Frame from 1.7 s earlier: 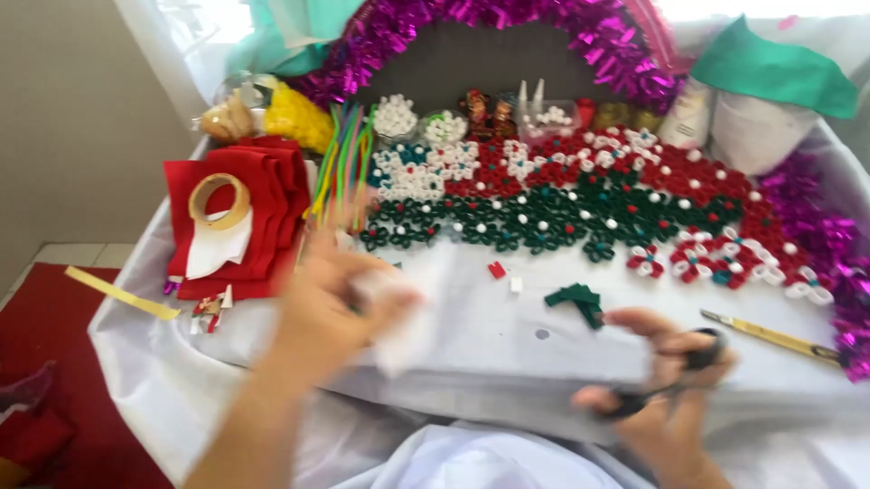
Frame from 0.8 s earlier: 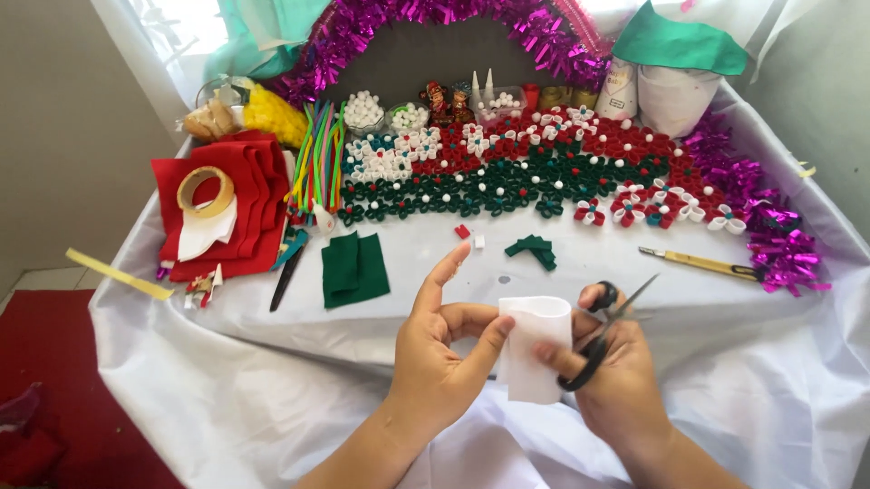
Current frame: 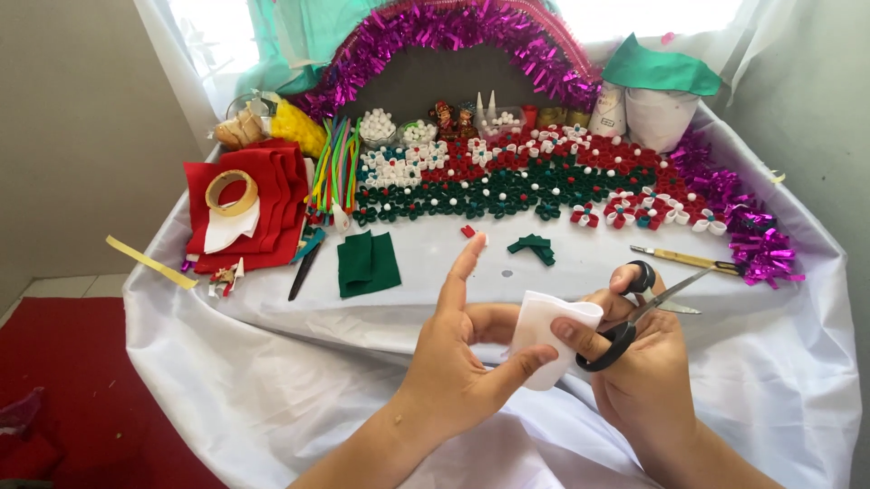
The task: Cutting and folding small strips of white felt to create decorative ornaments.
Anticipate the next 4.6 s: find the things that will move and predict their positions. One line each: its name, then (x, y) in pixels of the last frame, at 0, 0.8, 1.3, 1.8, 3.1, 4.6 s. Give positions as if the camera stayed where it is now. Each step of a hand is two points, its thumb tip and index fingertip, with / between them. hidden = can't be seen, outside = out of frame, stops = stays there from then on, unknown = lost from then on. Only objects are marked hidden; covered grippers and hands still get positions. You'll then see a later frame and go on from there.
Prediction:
black-handled scissors: (636, 314) (659, 313) (660, 317) (622, 311) (636, 301) (582, 368)
white felt piece: (553, 337) (543, 347) (547, 348) (531, 362) (534, 324) (520, 283)
left hand: (551, 355)/(477, 238) (535, 351)/(482, 247) (525, 343)/(500, 270) (512, 359)/(536, 358) (503, 339)/(515, 300) (505, 321)/(485, 262)
right hand: (567, 327)/(616, 287) (581, 327)/(639, 287) (583, 329)/(640, 292) (554, 338)/(604, 291) (571, 310)/(624, 276) (613, 376)/(522, 425)

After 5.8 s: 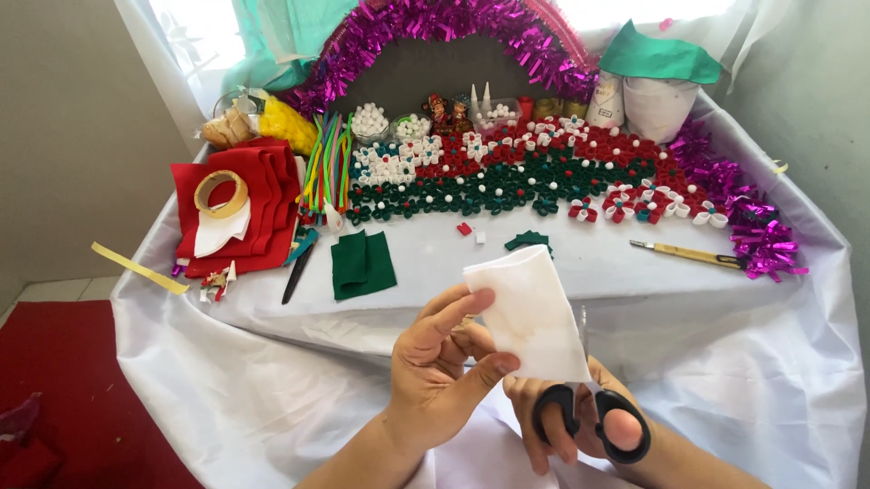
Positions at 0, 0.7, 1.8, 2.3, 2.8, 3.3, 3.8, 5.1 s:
black-handled scissors: (589, 398) (600, 396) (617, 385) (657, 309) (640, 287) (638, 285) (640, 283) (640, 313)
white felt piece: (530, 315) (543, 335) (556, 354) hidden hidden hidden hidden (540, 295)
white felt rectangle: hidden hidden hidden (482, 272) (431, 257) (430, 253) (414, 254) (426, 257)
left hand: (511, 365)/(481, 301) (519, 374)/(505, 313) (522, 385)/(522, 329) (466, 299)/(435, 244) (433, 273)/(404, 234) (427, 268)/(418, 237) (395, 245)/(395, 212) (509, 300)/(490, 264)
right hand: (627, 424)/(574, 461) (623, 415)/(569, 448) (648, 401)/(567, 422) (697, 312)/(606, 347) (668, 286)/(602, 327) (663, 282)/(601, 326) (665, 279)/(602, 325) (560, 308)/(588, 292)

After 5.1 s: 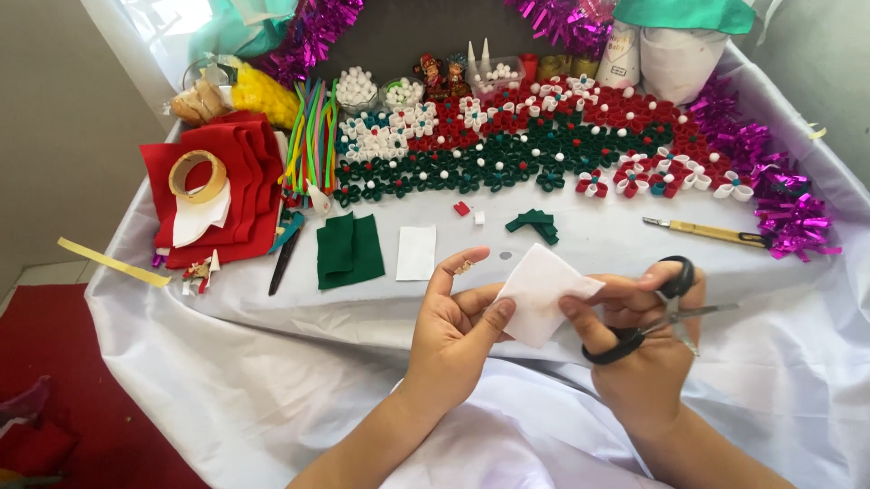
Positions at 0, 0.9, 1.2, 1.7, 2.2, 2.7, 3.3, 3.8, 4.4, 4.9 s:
black-handled scissors: (659, 315) (616, 331) (639, 322) (632, 314) (612, 317) (619, 318) (650, 312) (663, 319) (574, 404) (573, 385)
white felt piece: (544, 293) (529, 351) (541, 333) (547, 335) (537, 331) (539, 328) (550, 339) (553, 340) (496, 284) (525, 303)
left hand: (508, 302)/(487, 257) (513, 357)/(496, 294) (527, 339)/(516, 319) (527, 341)/(501, 319) (511, 329)/(525, 308) (519, 345)/(530, 311) (521, 345)/(539, 315) (522, 349)/(547, 342) (480, 318)/(469, 267) (506, 335)/(500, 282)
right hand: (567, 307)/(600, 290) (540, 347)/(600, 312) (560, 331)/(617, 302) (566, 320)/(608, 299) (550, 345)/(590, 308) (556, 342)/(602, 302) (570, 325)/(630, 293) (574, 331)/(640, 298) (607, 456)/(520, 447) (599, 420)/(511, 404)

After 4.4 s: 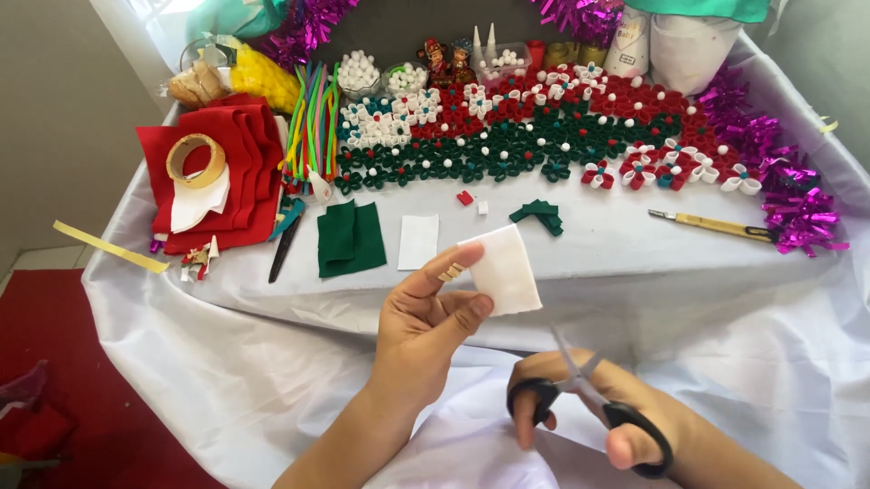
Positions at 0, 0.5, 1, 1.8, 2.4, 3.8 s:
black-handled scissors: (585, 394) (583, 375) (580, 373) (592, 369) (609, 294) (646, 248)
white felt piece: (503, 272) (532, 292) (535, 291) (552, 325) (528, 307) (512, 302)
left hand: (486, 306)/(475, 254) (512, 323)/(506, 270) (516, 326)/(507, 277) (528, 347)/(535, 308) (516, 316)/(477, 257) (495, 286)/(471, 246)
right hand: (623, 448)/(526, 437) (612, 410)/(517, 393) (620, 398)/(552, 427) (618, 390)/(551, 398) (545, 311)/(597, 278) (590, 247)/(643, 229)

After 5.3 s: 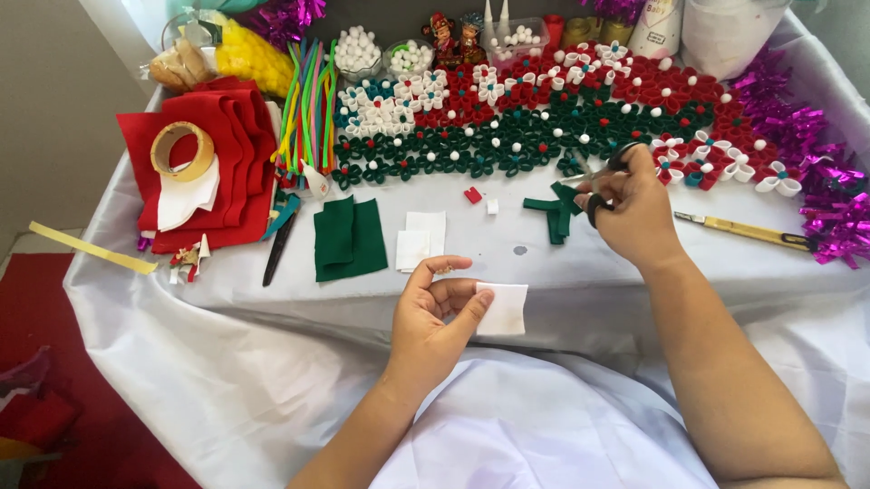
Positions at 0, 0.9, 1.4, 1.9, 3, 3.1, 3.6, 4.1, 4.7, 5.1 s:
black-handled scissors: (604, 178) (626, 202) (606, 289) (611, 337) (632, 326) (628, 310) (624, 202) (603, 296) (631, 325) (618, 315)
white felt piece: (502, 308) (512, 321) (529, 338) (526, 348) (525, 352) (524, 344) (498, 305) (501, 299) (512, 308) (518, 311)
green felt strip: (568, 194) (575, 232) (517, 316) (528, 329) (517, 328) (511, 324) (575, 218) (496, 297) (505, 314) (515, 317)
left hand: (489, 298)/(469, 269) (495, 302)/(475, 272) (507, 321)/(488, 286) (518, 336)/(483, 290) (526, 340)/(478, 287) (526, 337)/(484, 279) (487, 304)/(463, 259) (498, 305)/(458, 266) (501, 317)/(471, 261) (500, 319)/(473, 256)
right hand: (578, 201)/(600, 168) (574, 228)/(623, 190) (539, 322)/(599, 279) (535, 345)/(610, 320) (546, 341)/(629, 306) (545, 328)/(621, 296) (577, 213)/(626, 193) (527, 307)/(588, 271) (539, 332)/(620, 291) (533, 330)/(609, 293)

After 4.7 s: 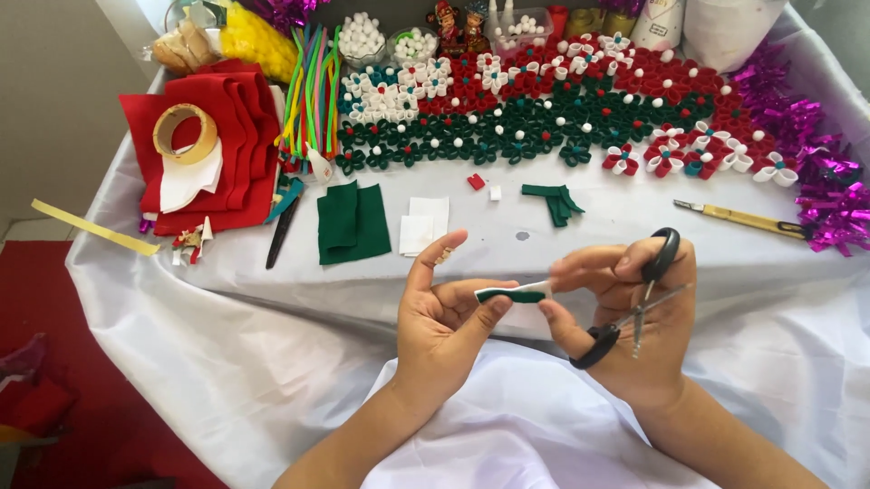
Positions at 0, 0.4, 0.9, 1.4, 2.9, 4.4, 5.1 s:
black-handled scissors: (635, 306) (622, 297) (619, 290) (606, 273) (569, 369) (597, 325) (618, 314)
white felt piece: (517, 291) (523, 294) (526, 296) (516, 314) (506, 305) (540, 312) (533, 333)
green felt strip: (510, 296) (520, 299) (523, 301) (524, 282) hidden hidden hidden
left hand: (506, 299)/(476, 245) (505, 300)/(478, 240) (502, 301)/(487, 246) (514, 314)/(478, 233) (523, 342)/(447, 245) (522, 336)/(471, 245) (487, 319)/(471, 242)
right hand: (544, 314)/(625, 273) (538, 313)/(614, 274) (540, 310)/(608, 267) (544, 293)/(598, 267) (527, 337)/(573, 357) (531, 332)/(584, 302) (565, 329)/(606, 300)

